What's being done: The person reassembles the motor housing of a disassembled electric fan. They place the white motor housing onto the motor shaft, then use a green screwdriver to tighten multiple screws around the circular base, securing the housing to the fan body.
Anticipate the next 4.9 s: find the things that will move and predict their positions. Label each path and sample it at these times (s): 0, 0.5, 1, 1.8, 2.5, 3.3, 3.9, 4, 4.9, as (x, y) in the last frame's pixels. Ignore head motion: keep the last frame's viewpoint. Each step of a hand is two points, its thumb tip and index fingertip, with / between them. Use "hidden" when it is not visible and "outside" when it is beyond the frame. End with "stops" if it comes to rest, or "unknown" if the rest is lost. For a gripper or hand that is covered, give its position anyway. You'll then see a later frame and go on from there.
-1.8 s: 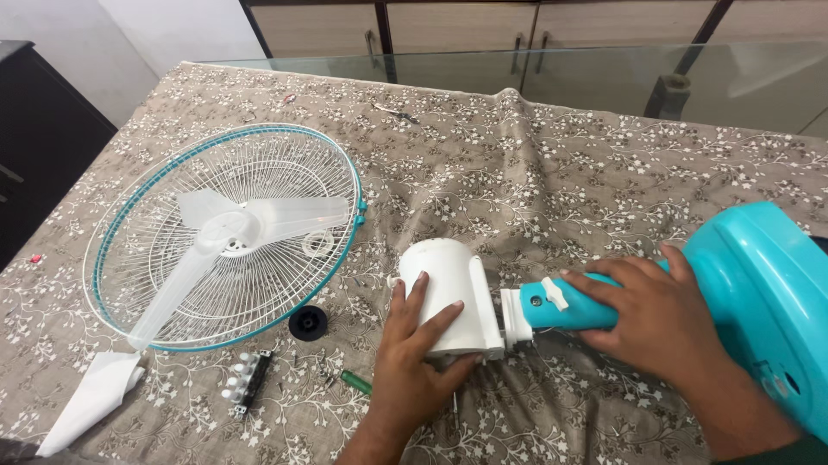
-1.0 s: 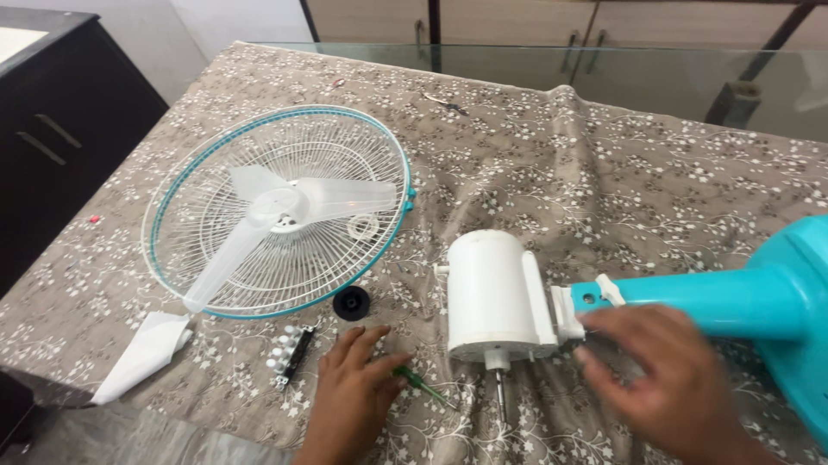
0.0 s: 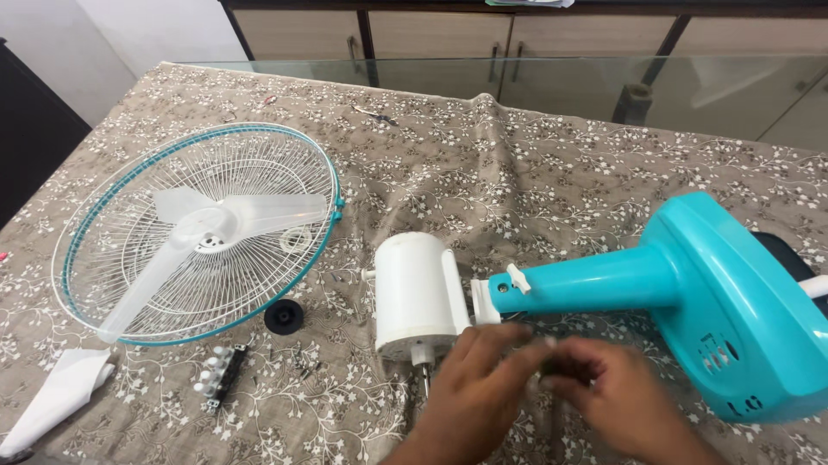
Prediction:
green screwdriver: (474, 330) (548, 253) (519, 253) (511, 257) (514, 260) (511, 264) (515, 257) (518, 258) (510, 258)
left hand: (515, 377)/(536, 345) (527, 336)/(525, 335) (519, 337)/(524, 318) (520, 338)/(527, 312) (520, 340)/(524, 323) (521, 337)/(529, 323) (518, 338)/(529, 329) stops
right hand: (548, 383)/(543, 358) (534, 268)/(565, 214) (509, 271)/(521, 220) (513, 267)/(513, 231) (502, 259)/(502, 235) (496, 261)/(501, 237) (503, 256)/(512, 228) (503, 259)/(521, 228) (496, 269)/(509, 232)

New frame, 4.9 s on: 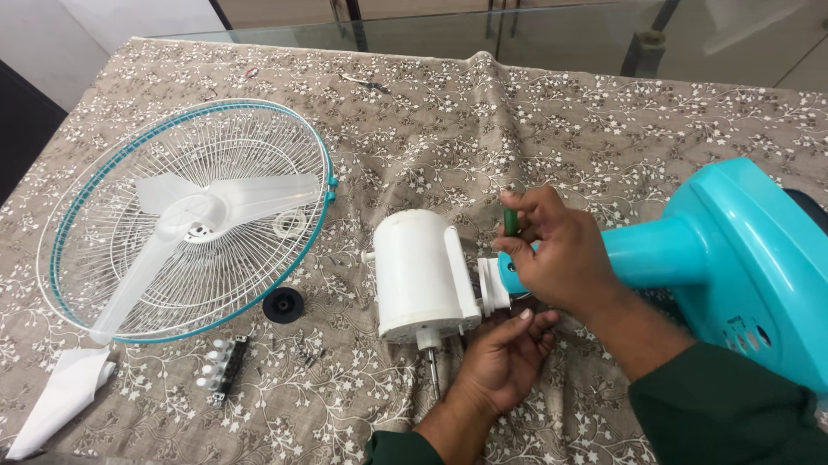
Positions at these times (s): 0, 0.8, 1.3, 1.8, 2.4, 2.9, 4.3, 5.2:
teal fan body with white motor housing: (572, 264) (575, 266) (571, 263) (571, 263) (568, 263) (568, 263) (602, 268) (613, 281)
green screwdriver: (511, 231) (509, 235) (512, 238) (564, 255) (533, 287) (299, 306) hidden (332, 328)
left hand: (525, 313)/(536, 303) (526, 311)/(538, 300) (524, 311)/(535, 301) (524, 305)/(543, 300) (531, 345)/(542, 336) (295, 341)/(292, 335) (451, 261)/(447, 248) (460, 233)/(454, 209)
right hand: (497, 243)/(510, 202) (512, 239)/(486, 202) (499, 245)/(501, 209) (551, 263)/(593, 215) (551, 325)/(570, 255) (573, 285)/(591, 266) (585, 301)/(576, 233) (605, 316)/(587, 246)

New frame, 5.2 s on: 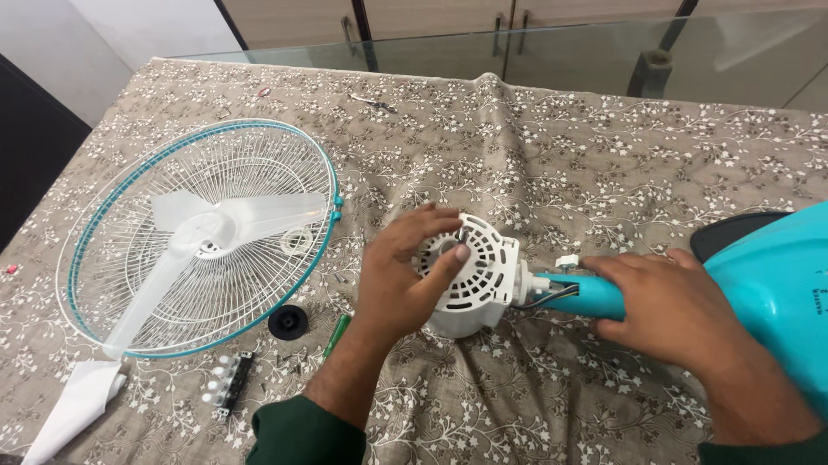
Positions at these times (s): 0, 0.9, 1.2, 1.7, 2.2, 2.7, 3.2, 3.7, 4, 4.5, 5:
teal fan body with white motor housing: (615, 297) (600, 279) stops
small metal screw: hidden hidden hidden (321, 366) (333, 359) (330, 362) (333, 354) (332, 361) (352, 384) (577, 237) (560, 291)
left hand: (460, 249)/(455, 225) (251, 383)/(246, 374) (261, 387)/(255, 370) (249, 389)/(241, 372) (294, 367)/(288, 355) (269, 363)/(259, 361) (266, 378)/(260, 376) (292, 373)/(288, 365) (299, 367)/(288, 354) (332, 267)/(328, 257) (413, 255)/(422, 242)
right hand: (606, 332)/(589, 262) (367, 412)/(371, 390) (335, 376)/(330, 358) (330, 375)/(329, 361) (337, 366)/(339, 359) (335, 370)/(344, 360) (341, 360)/(342, 351) (341, 366)/(339, 360) (370, 388)/(363, 378) (585, 243)/(590, 233) (572, 299)/(572, 282)

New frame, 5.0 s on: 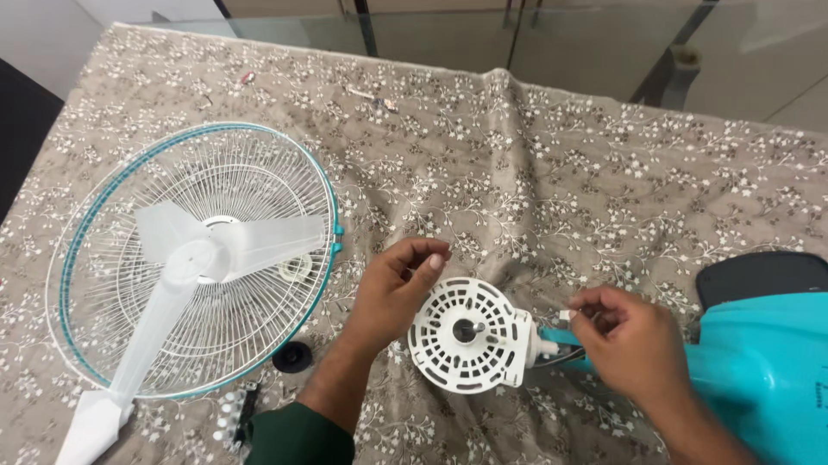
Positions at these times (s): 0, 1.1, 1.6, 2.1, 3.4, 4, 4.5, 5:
teal fan body with white motor housing: (615, 355) (645, 323) (656, 338) (646, 337) (639, 339) stops
small metal screw: (567, 307) (580, 277) (553, 293) (550, 292) (548, 307) (550, 311) hidden hidden
left hand: (439, 259)/(447, 249) (532, 294)/(530, 288) (547, 305)/(540, 301) stops
right hand: (577, 315)/(579, 300) (586, 285)/(590, 271) (562, 300)/(565, 287) (558, 297)/(564, 287) (557, 324)/(557, 306) (549, 323)/(551, 311) stops

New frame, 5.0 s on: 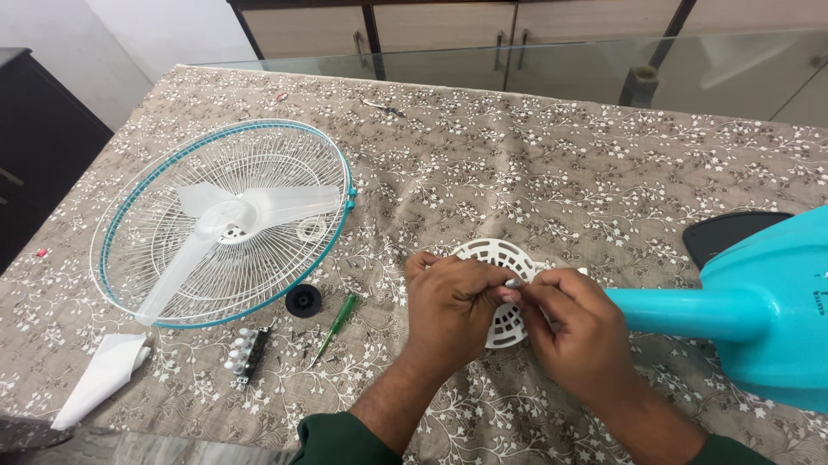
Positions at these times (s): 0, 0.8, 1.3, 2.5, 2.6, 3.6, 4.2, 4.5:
right hand: (518, 302)/(524, 285) (520, 303)/(527, 292) (520, 306)/(521, 293) (495, 296)/(500, 283) (494, 295)/(497, 283) (504, 282)/(505, 264) (525, 310)/(531, 283) (522, 306)/(529, 284)

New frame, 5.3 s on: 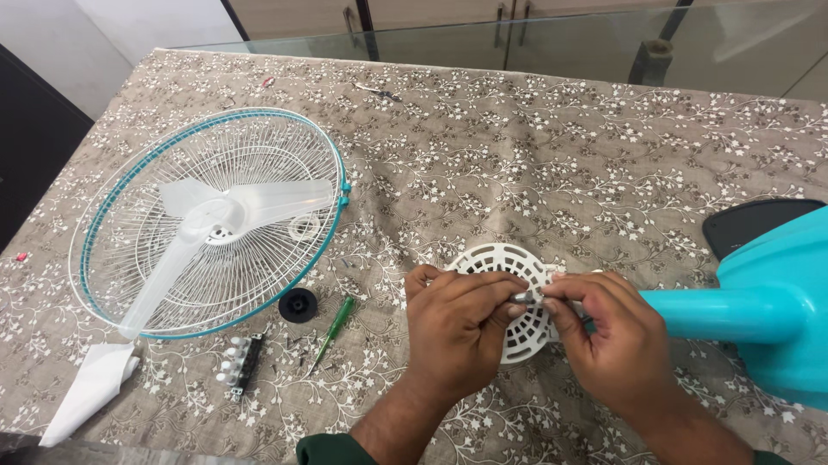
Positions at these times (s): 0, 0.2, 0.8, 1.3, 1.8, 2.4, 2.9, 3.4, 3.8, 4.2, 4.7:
right hand: (546, 303)/(554, 288) (544, 303)/(554, 289) (535, 317)/(547, 297) (538, 318)/(546, 301) (536, 327)/(540, 311) (529, 331)/(533, 305) (536, 317)/(543, 300) (534, 320)/(538, 312) (547, 322)/(546, 297) (540, 326)/(532, 305) (530, 327)/(529, 308)

